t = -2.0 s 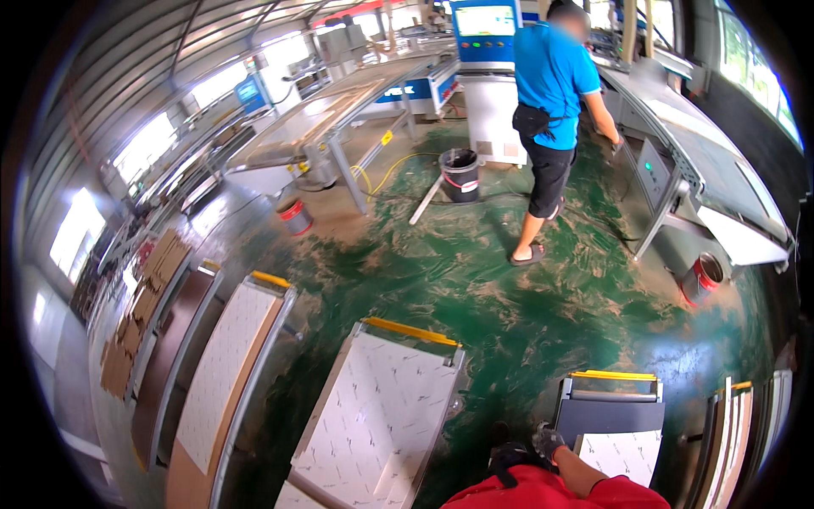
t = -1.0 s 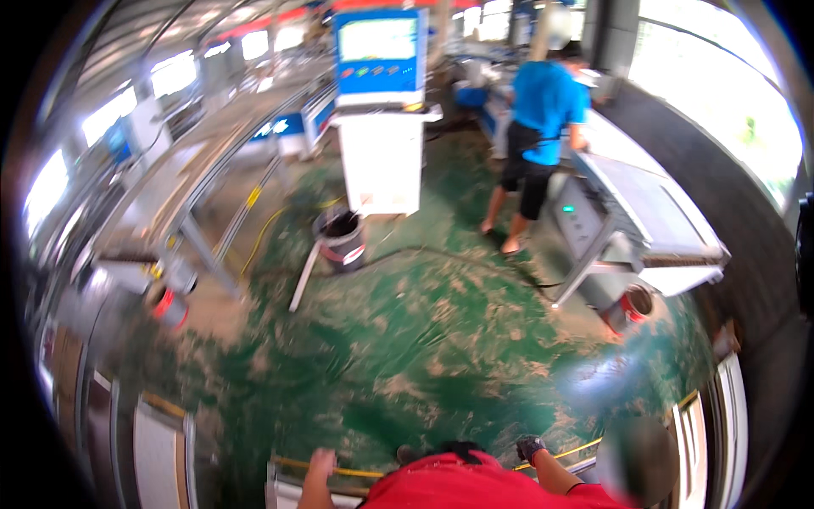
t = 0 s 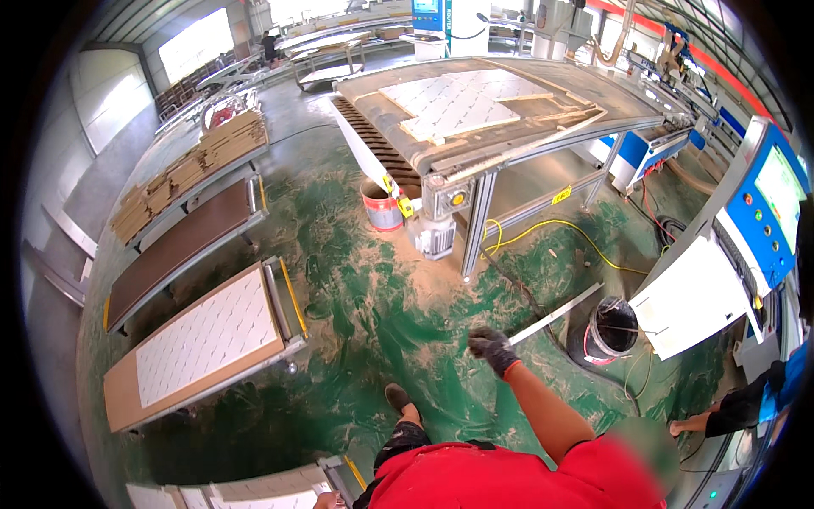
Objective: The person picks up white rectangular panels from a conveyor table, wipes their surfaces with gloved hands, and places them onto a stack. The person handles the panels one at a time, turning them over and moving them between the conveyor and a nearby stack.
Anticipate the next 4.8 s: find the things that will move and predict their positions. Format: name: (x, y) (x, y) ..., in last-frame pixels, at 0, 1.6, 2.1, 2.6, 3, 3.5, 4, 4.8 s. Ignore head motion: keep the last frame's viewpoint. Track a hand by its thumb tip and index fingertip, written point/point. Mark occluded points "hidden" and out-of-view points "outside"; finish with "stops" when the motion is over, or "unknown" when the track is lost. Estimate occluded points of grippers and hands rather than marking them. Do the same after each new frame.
large white rectangular panel: (448, 106) (448, 106) (448, 106) (448, 106) (448, 106) (448, 106) (448, 106) (439, 123)
short brown wood offcut: (468, 155) (327, 145) hidden hidden hidden hidden hidden hidden
left hand: (335, 485)/(339, 490) (267, 209)/(267, 215) (232, 233)/(234, 238) (226, 185)/(227, 189) (227, 178)/(228, 181) (252, 183)/(250, 187) (272, 182)/(272, 187) (367, 99)/(368, 96)
right hand: (473, 339)/(471, 335) (344, 152)/(340, 159) (324, 171)/(324, 179) (245, 52)/(242, 53) (305, 156)/(307, 158) (324, 176)/(328, 178) (336, 173)/(337, 175) (416, 145)/(430, 146)

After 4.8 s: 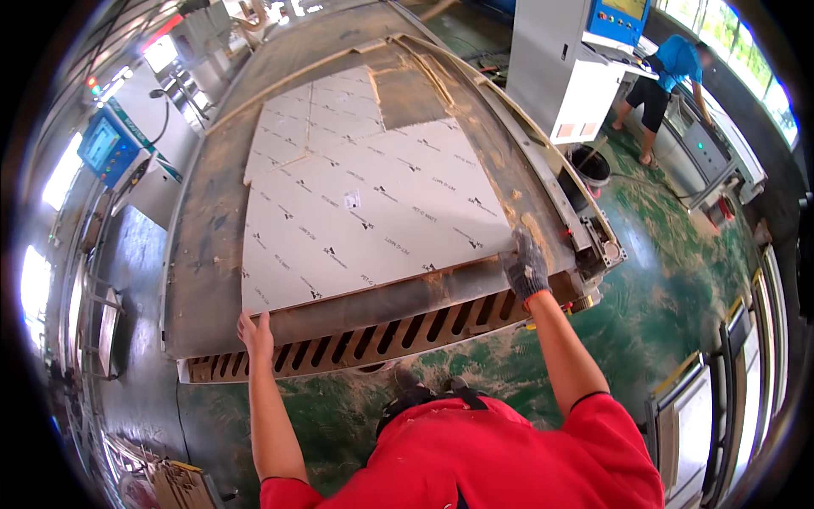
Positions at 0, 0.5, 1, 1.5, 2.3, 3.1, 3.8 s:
large white rectangular panel: (369, 213) (375, 219) (385, 267) (380, 282) (381, 282) (390, 268) (389, 278)
left hand: (264, 314)/(248, 310) (263, 303)/(245, 301) (282, 325)/(260, 306) (305, 323)/(275, 288) (305, 322)/(276, 287) (324, 322)/(287, 286) (316, 322)/(283, 290)
right hand: (502, 254)/(515, 235) (505, 253)/(521, 237) (499, 263)/(517, 236) (451, 172)/(472, 154) (369, 188)/(390, 168) (237, 245)/(240, 228) (464, 158)/(478, 154)

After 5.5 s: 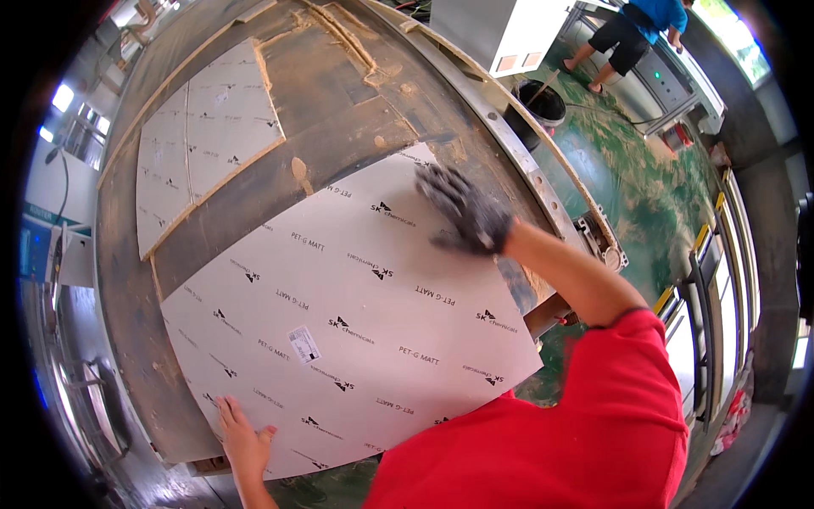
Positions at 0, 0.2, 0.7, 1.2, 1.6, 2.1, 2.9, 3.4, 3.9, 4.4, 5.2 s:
large white rectangular panel: (333, 324) (336, 322) (332, 323) (321, 317) (318, 342) (296, 336) (270, 375) (262, 388) (295, 345) (301, 343) (321, 335)
left hand: (271, 433)/(226, 399) (270, 431)/(226, 397) (267, 433)/(226, 398) (270, 417)/(228, 388) (276, 415)/(235, 390) (258, 467)/(234, 448) outside (262, 506)/(252, 497) (264, 489)/(250, 479) (254, 476)/(245, 467) (254, 453)/(232, 449)
right hand: (431, 237)/(419, 182) (446, 263)/(425, 212) (458, 275)/(444, 224) (471, 317)/(503, 277) (499, 346)/(536, 317) (264, 353)/(256, 315) (227, 384)/(204, 369) (258, 438)/(232, 420) (215, 366)/(197, 339) (402, 176)/(424, 147) (378, 176)/(392, 143)

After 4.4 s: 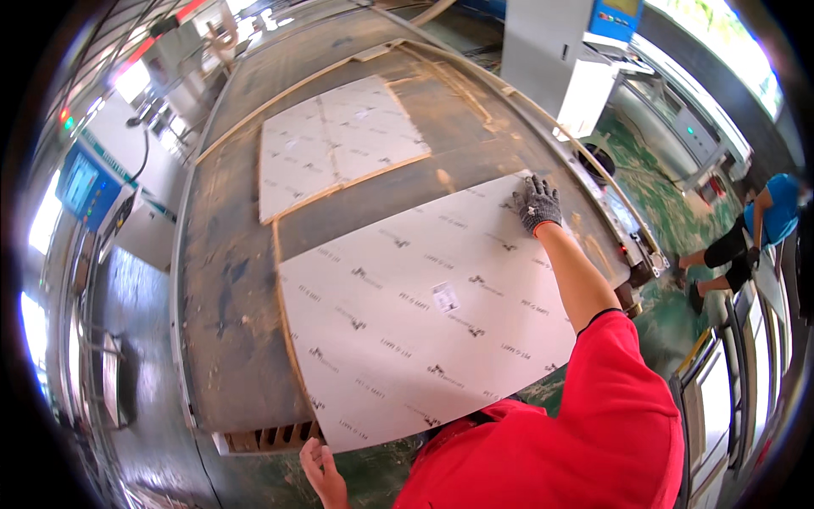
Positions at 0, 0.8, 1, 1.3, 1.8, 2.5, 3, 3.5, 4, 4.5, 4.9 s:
large white rectangular panel: (430, 305) (438, 309) (445, 303) (443, 305) (447, 302) (485, 361) (656, 366) (631, 444) (679, 417) (712, 404) (715, 402)
left hand: (324, 449)/(314, 440) (332, 425)/(305, 419) (337, 419)/(311, 409) (319, 420)/(294, 416) (317, 399)/(300, 409) (326, 370)/(321, 365) (595, 329)/(570, 306) (642, 350)/(621, 345) (705, 329)/(691, 326) (722, 330)/(712, 335) (718, 349)/(709, 355)
right hand: (513, 196)/(527, 178) (498, 193)/(506, 172) (529, 177)/(539, 162) (531, 228)/(538, 203) (588, 311)/(600, 294) (612, 372)/(602, 380) (661, 462)/(665, 457) outside (649, 502)/(633, 506) (705, 472)/(694, 477) (717, 452)/(710, 459)

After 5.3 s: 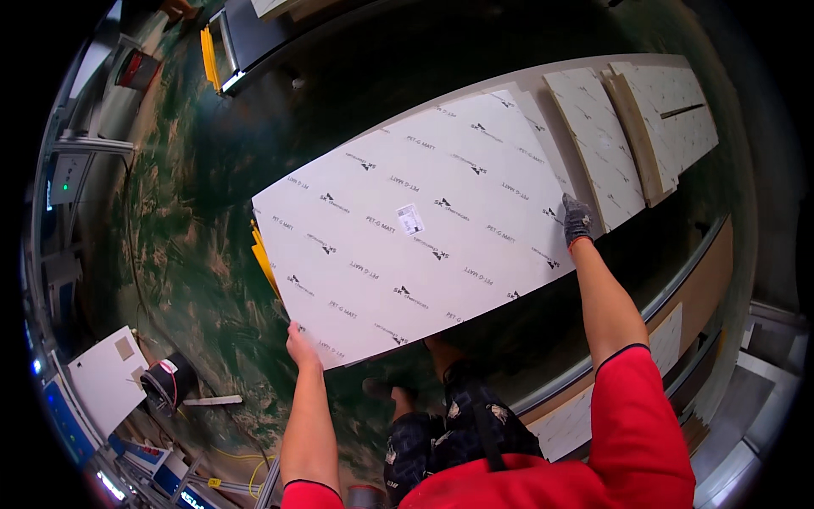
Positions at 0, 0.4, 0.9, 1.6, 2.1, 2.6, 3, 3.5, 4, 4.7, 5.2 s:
left hand: (289, 322)/(306, 321) (378, 373)/(372, 381) (330, 466)/(330, 460) outside outside outside outside outside outside outside outside
right hand: (562, 200)/(561, 199) (521, 334)/(525, 319) (462, 364)/(466, 364) (263, 445)/(266, 440) outside outside outside outside outside outside outside

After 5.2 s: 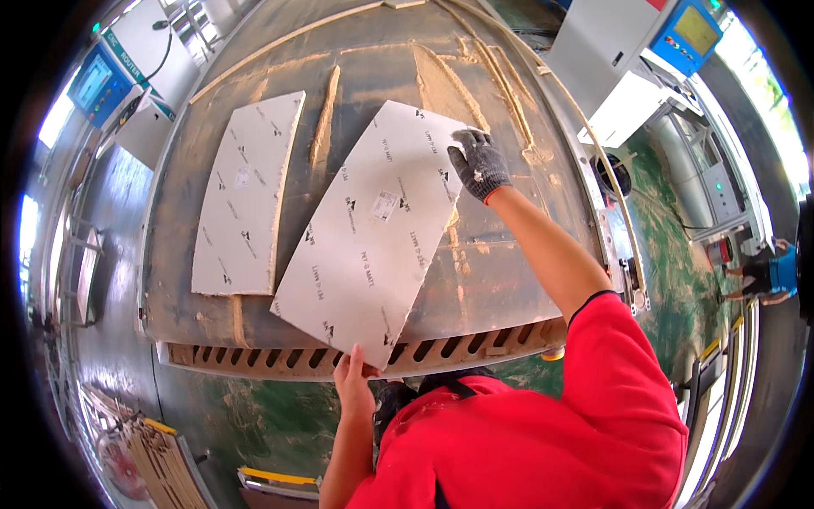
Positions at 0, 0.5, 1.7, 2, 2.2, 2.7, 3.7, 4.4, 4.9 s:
small white rectangular panel: (375, 229) (373, 263) (361, 302) (357, 320) (354, 314) (329, 371) (320, 360) (325, 364) (336, 364)
left hand: (354, 349)/(367, 352) (365, 398)/(372, 395) (360, 400)/(368, 396) (359, 411)/(369, 412) (351, 422)/(360, 423) (322, 474)/(328, 463) (312, 475)/(319, 478) (316, 459)/(310, 448) (327, 459)/(319, 449)
right hand: (450, 152)/(454, 138) (381, 353)/(357, 327) (358, 411)/(342, 381) (368, 352)/(362, 316) (354, 431)/(337, 400) (397, 253)/(398, 212) (393, 230)/(390, 197) (383, 263)/(401, 224) (318, 237)/(325, 199)

